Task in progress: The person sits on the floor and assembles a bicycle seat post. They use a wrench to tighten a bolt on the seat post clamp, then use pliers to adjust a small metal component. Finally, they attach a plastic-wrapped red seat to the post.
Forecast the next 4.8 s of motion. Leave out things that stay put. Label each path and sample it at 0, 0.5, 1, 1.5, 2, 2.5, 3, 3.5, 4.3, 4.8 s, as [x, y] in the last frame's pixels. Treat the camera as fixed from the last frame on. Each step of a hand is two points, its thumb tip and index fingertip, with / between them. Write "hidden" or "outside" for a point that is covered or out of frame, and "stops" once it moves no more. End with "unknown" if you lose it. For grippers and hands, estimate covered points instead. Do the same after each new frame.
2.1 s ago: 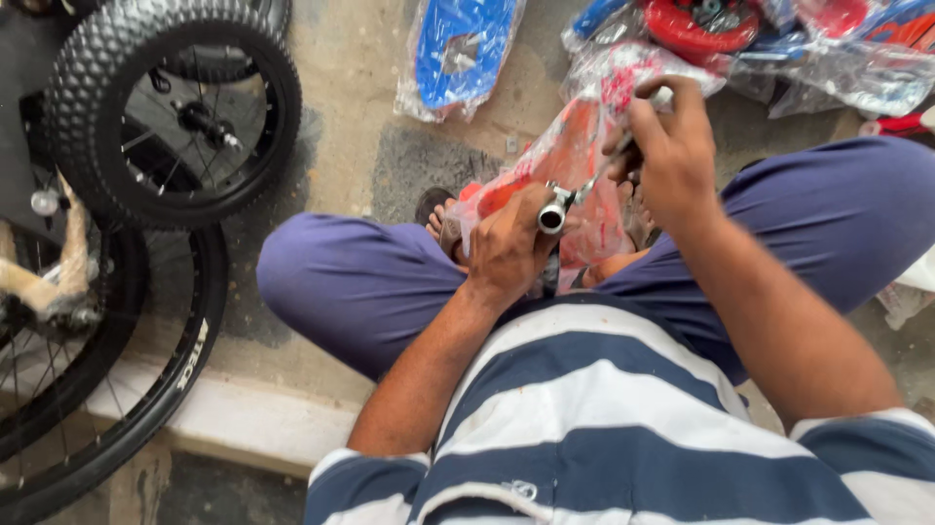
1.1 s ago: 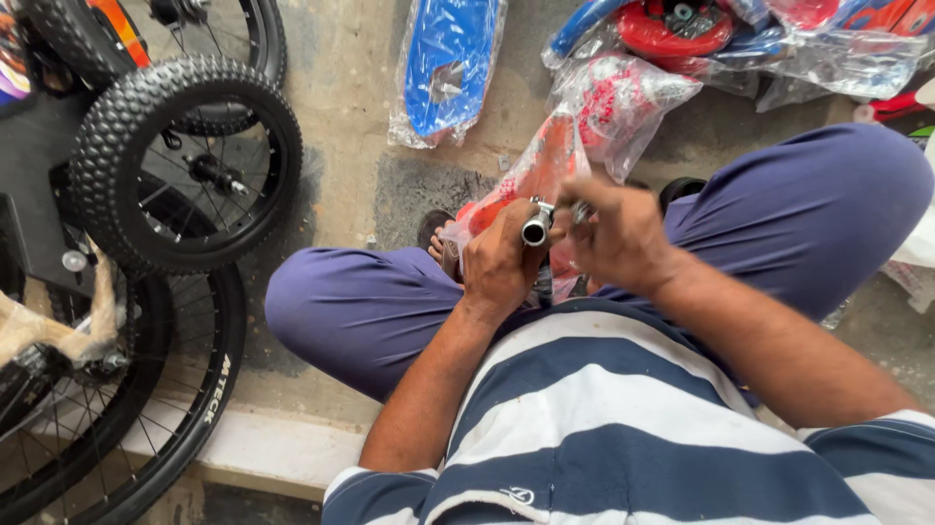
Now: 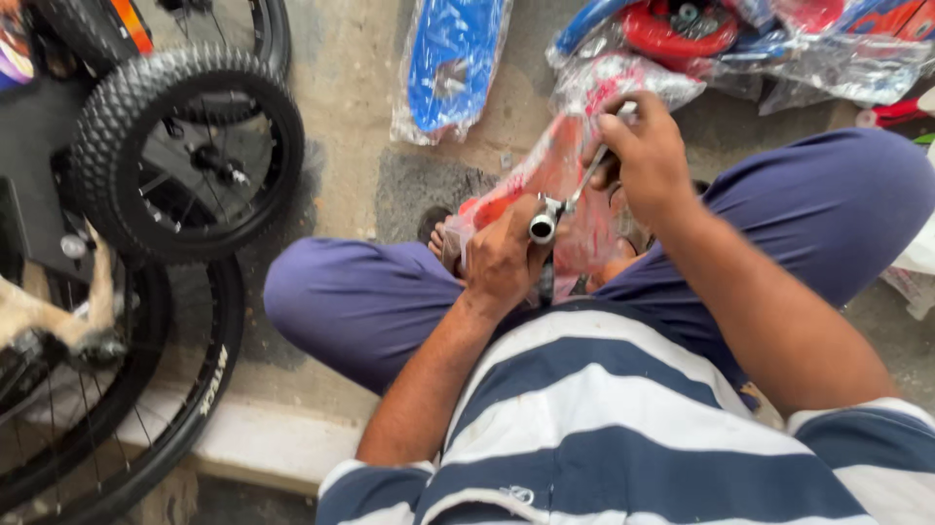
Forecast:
plastic-wrapped red seat with backrest and metal post: [541, 197] [538, 198] [537, 200] [535, 200] [522, 198] [500, 200] [576, 268] [581, 270] [584, 293] [584, 298]
metal wrench: [599, 155] [607, 154] [607, 165] [605, 170] [644, 116] [685, 131] [676, 170] [661, 236] [660, 253] [659, 237]
left hand: [566, 232]/[540, 204] [562, 230]/[535, 201] [559, 231]/[535, 204] [555, 230]/[532, 208] [522, 215]/[501, 187] [429, 185]/[434, 160] [484, 226]/[495, 178] [534, 260]/[532, 221] [535, 264]/[522, 232] [531, 269]/[519, 233]
right hand: [606, 126]/[611, 110] [617, 121]/[625, 102] [605, 138]/[615, 116] [598, 160]/[609, 137] [639, 105]/[647, 89] [671, 122]/[660, 126] [564, 206]/[526, 121] [579, 250]/[599, 144] [595, 250]/[611, 142] [569, 241]/[599, 121]

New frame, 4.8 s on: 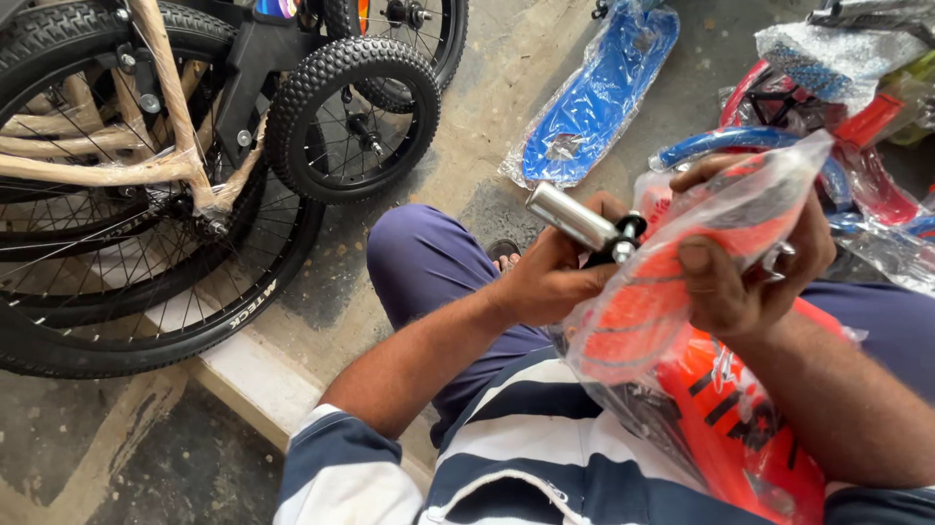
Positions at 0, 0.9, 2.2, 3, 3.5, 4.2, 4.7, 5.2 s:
plastic-wrapped red seat with backrest and metal post: [675, 306] [505, 253] [513, 246] [593, 125] [608, 231] [610, 231] [600, 229] [595, 243]
metal wrench: [774, 262] [684, 275] [541, 129] hidden hidden hidden [685, 239] [637, 250]
left hand: [629, 277]/[628, 246] [375, 134]/[426, 98] [422, 166]/[416, 181] [561, 178]/[523, 144] [592, 219]/[583, 174] [603, 244]/[607, 214] [612, 251]/[604, 231] [604, 259]/[597, 241]
right hand: [697, 244]/[760, 164] [652, 314]/[622, 259] [510, 113]/[494, 117] [642, 134]/[624, 120] [626, 211]/[637, 234] [686, 179]/[678, 189] [659, 233]/[690, 211] [618, 255]/[637, 229]

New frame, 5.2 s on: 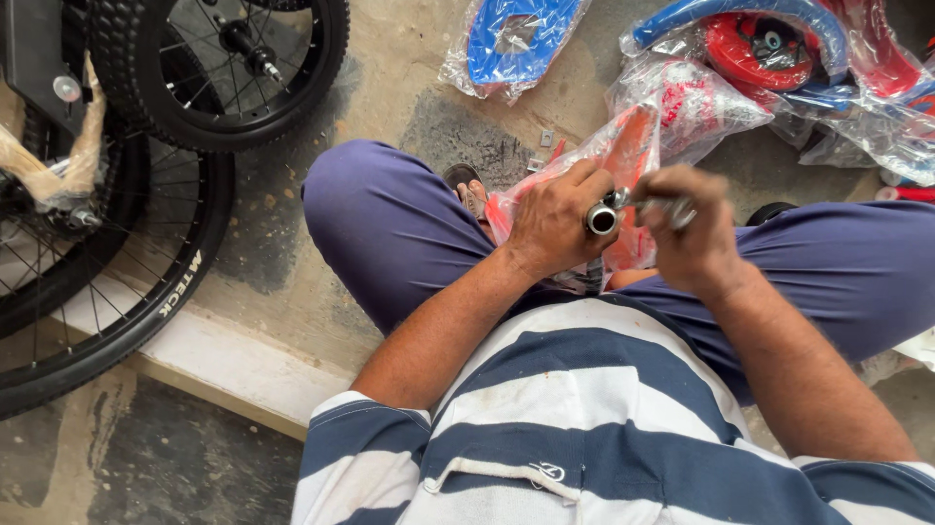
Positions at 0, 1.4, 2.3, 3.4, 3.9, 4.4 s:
metal wrench: [660, 209] [658, 209] [655, 161] [639, 217] [643, 205] [655, 149]
right hand: [636, 215]/[660, 182] [667, 187]/[668, 181] [657, 126]/[655, 131] [636, 197]/[641, 197] [656, 208]/[661, 189] [671, 100]/[659, 116]

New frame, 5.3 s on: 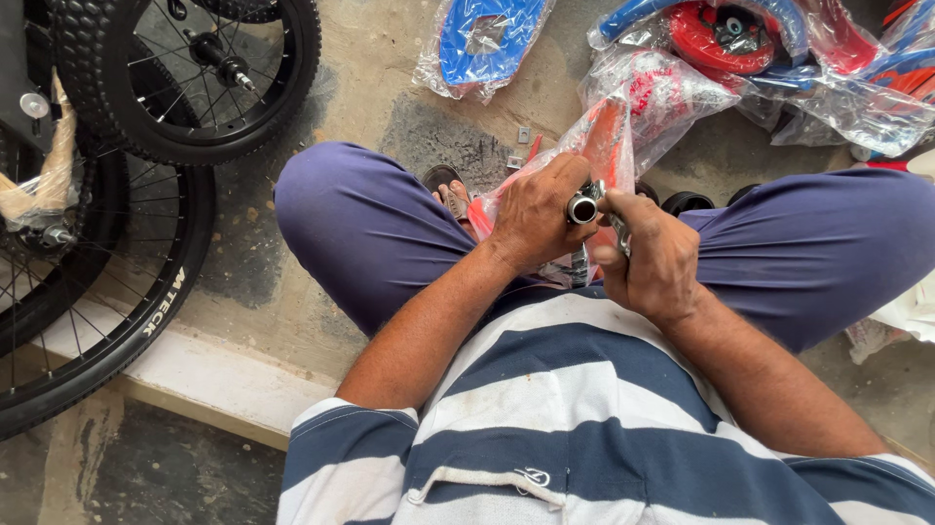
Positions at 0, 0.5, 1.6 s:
metal wrench: [617, 227] [629, 210] [649, 151]
right hand: [613, 232]/[631, 182] [628, 202]/[632, 165] [669, 71]/[652, 84]

